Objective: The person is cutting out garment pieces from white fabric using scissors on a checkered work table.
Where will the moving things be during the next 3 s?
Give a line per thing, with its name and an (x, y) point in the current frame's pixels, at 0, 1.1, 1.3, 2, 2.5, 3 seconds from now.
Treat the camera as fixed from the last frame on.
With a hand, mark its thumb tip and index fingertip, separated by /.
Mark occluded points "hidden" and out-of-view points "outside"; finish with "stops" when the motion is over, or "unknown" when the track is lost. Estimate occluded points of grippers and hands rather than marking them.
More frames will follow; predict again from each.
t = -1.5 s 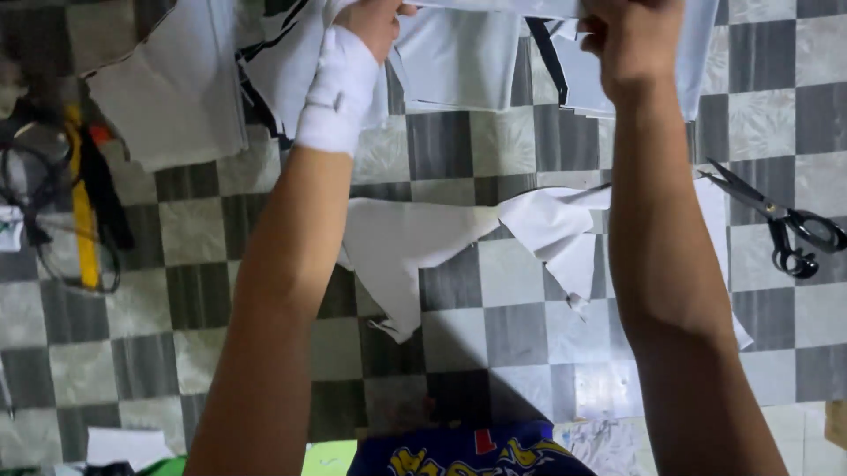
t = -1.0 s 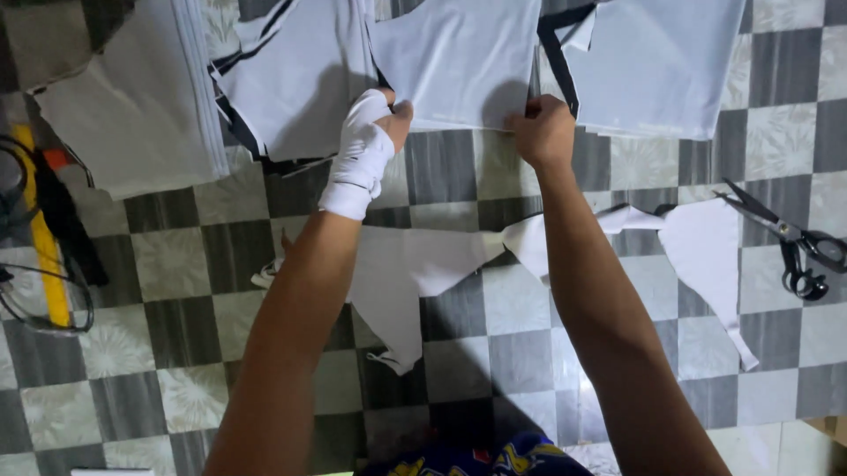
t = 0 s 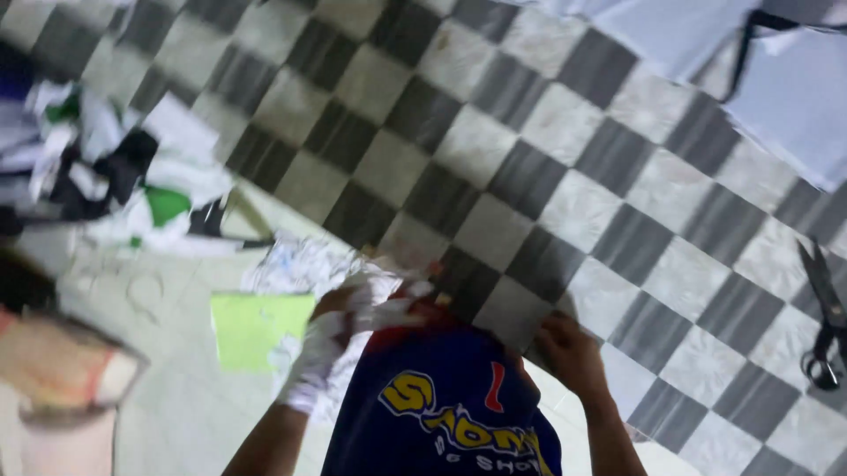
white fabric sheet with black printed panels: (116, 165) (116, 165) (116, 165) (143, 161) (204, 125) (383, 145)
left hand: (363, 297)/(364, 288) (246, 330)/(248, 328) (258, 314)/(264, 315) (139, 170)/(141, 184) (146, 190)/(148, 146) (45, 1)/(78, 15)
right hand: (540, 332)/(538, 323) (295, 323)/(304, 319) (302, 318)/(311, 309) (275, 265)/(287, 264) (202, 143)/(221, 127) (629, 180)/(644, 158)

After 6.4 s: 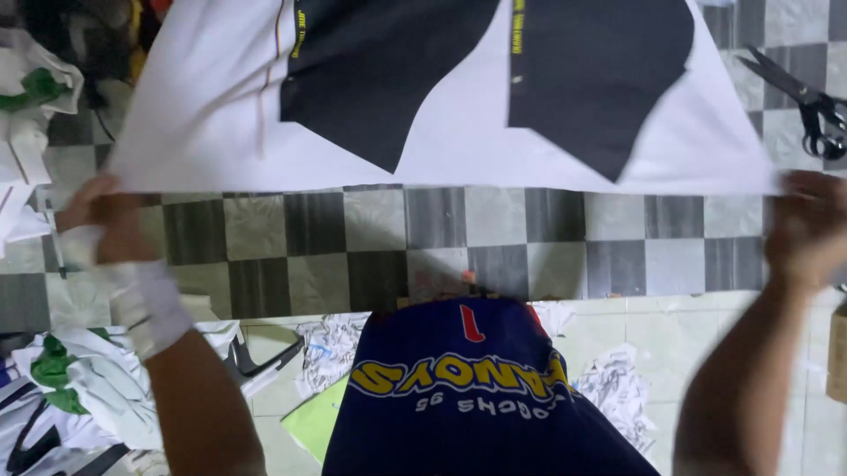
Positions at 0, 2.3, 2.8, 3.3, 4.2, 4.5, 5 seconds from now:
black tailor's scissors: (810, 100) hidden hidden hidden (830, 129) (804, 147) (732, 276)
white fabric sheet with black printed panels: (447, 86) (477, 219) (478, 218) (479, 204) (459, 198) stops
left hand: (119, 181)/(114, 168) (245, 101)/(243, 101) (247, 100)/(246, 98) (310, 148)/(285, 116) (286, 265)/(240, 258) (301, 315)/(264, 313) (286, 253)/(250, 228)

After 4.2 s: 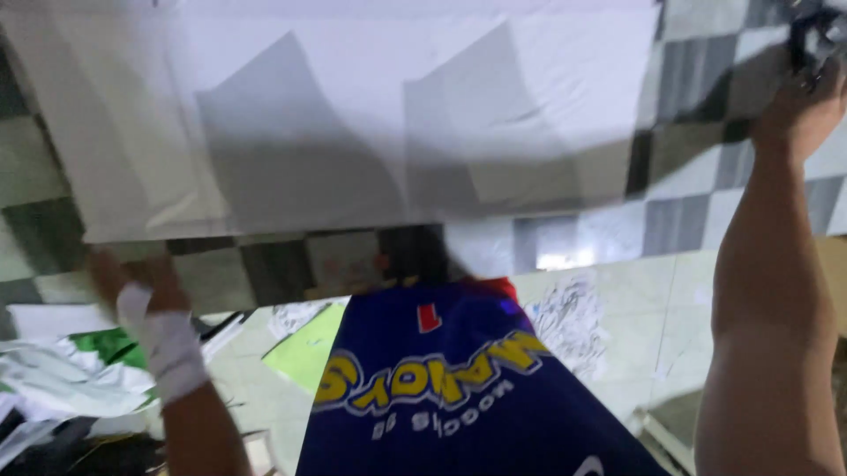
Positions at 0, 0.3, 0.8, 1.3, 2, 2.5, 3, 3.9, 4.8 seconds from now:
black tailor's scissors: (815, 40) (787, 52) (671, 229) (300, 320) (242, 290) (240, 286) (225, 281) (225, 244) (215, 196)
left hand: (159, 255)/(96, 254) (193, 306)/(149, 308) (158, 240)/(95, 219) (161, 212)/(117, 172) (165, 209)/(120, 169) (167, 205)/(120, 168) (167, 208)/(123, 168) (162, 210)/(120, 170) (172, 212)/(120, 171)
right hand: (807, 72)/(814, 52) (813, 28)/(799, 45) (584, 233)/(588, 209) (297, 373)/(312, 342) (217, 326)/(240, 301) (221, 318)/(248, 320) (207, 307)/(235, 327) (206, 270)/(238, 289) (199, 210)/(229, 236)

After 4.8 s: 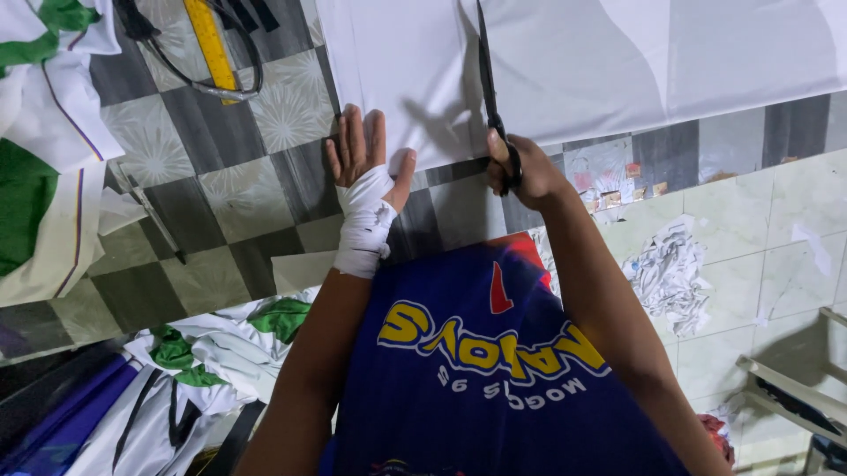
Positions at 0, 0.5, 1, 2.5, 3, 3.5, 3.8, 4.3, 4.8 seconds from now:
black tailor's scissors: (494, 116) (488, 81) (479, 53) (628, 234) (645, 279) (604, 218) (634, 187) (642, 175) (642, 175)
white fabric offcut with thin stripe: hidden hidden hidden (441, 155) (436, 164) (426, 153) (433, 155) (423, 164) (419, 170)
left hand: (413, 154)/(376, 112) (415, 155)/(378, 115) (415, 157)/(377, 115) (456, 197)/(426, 175) (393, 171)/(382, 166) (317, 165)/(313, 155) (325, 159)/(326, 164) (334, 156)/(334, 160) (328, 157)/(330, 166)
right hand: (487, 129)/(490, 163) (479, 88)/(480, 125) (466, 63)/(474, 97) (619, 257)/(616, 272) (633, 302)/(632, 299) (613, 263)/(620, 225) (665, 226)/(655, 182) (416, 51)/(434, 66) (424, 86)/(416, 73)

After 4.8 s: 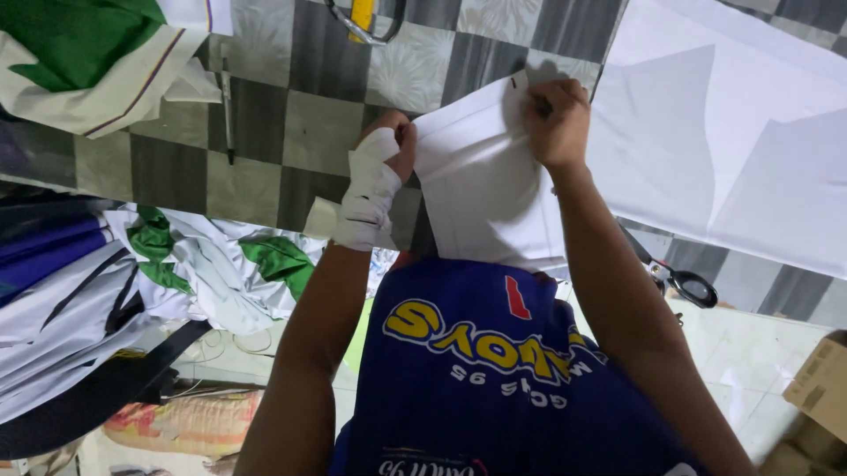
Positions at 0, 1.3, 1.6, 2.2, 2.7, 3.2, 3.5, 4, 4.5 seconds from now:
white fabric offcut with thin stripe: (487, 178) (491, 169) (495, 162) (498, 161) (531, 178) (524, 179) (527, 178) (490, 65) (497, 112)
left hand: (412, 127)/(408, 135) (514, 46)/(507, 50) (510, 35)/(507, 31) (509, 29)/(508, 36) (571, 74)/(558, 83) (545, 46)/(547, 51) (552, 10)/(553, 21) outside (583, 192)/(582, 187)
right hand: (529, 107)/(529, 92) (525, 160)/(536, 166) (512, 204)/(517, 204) (536, 191)/(535, 190) (561, 160)/(587, 141) (557, 134)/(557, 156) (557, 142)/(550, 154) (673, 275)/(687, 257) (640, 330)/(677, 303)

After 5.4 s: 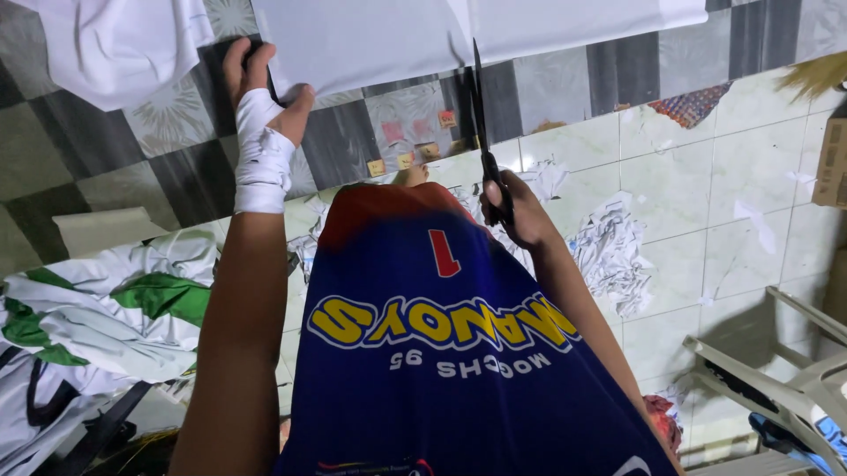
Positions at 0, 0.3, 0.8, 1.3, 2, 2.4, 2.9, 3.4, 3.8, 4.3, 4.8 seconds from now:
black tailor's scissors: (484, 148) (485, 139) (484, 139) (485, 130) (489, 92) (491, 92) (480, 80) (474, 64) (464, 40) (464, 32) (470, 30)
right hand: (485, 187)/(485, 190) (481, 167)/(489, 180) (479, 169)/(492, 180) (492, 173)/(506, 179) (502, 146)/(507, 157) (502, 146)/(496, 142) (490, 135)/(492, 143) (490, 122)/(500, 127) (492, 96)/(503, 112) (498, 80)/(506, 102) (501, 81)/(503, 94)

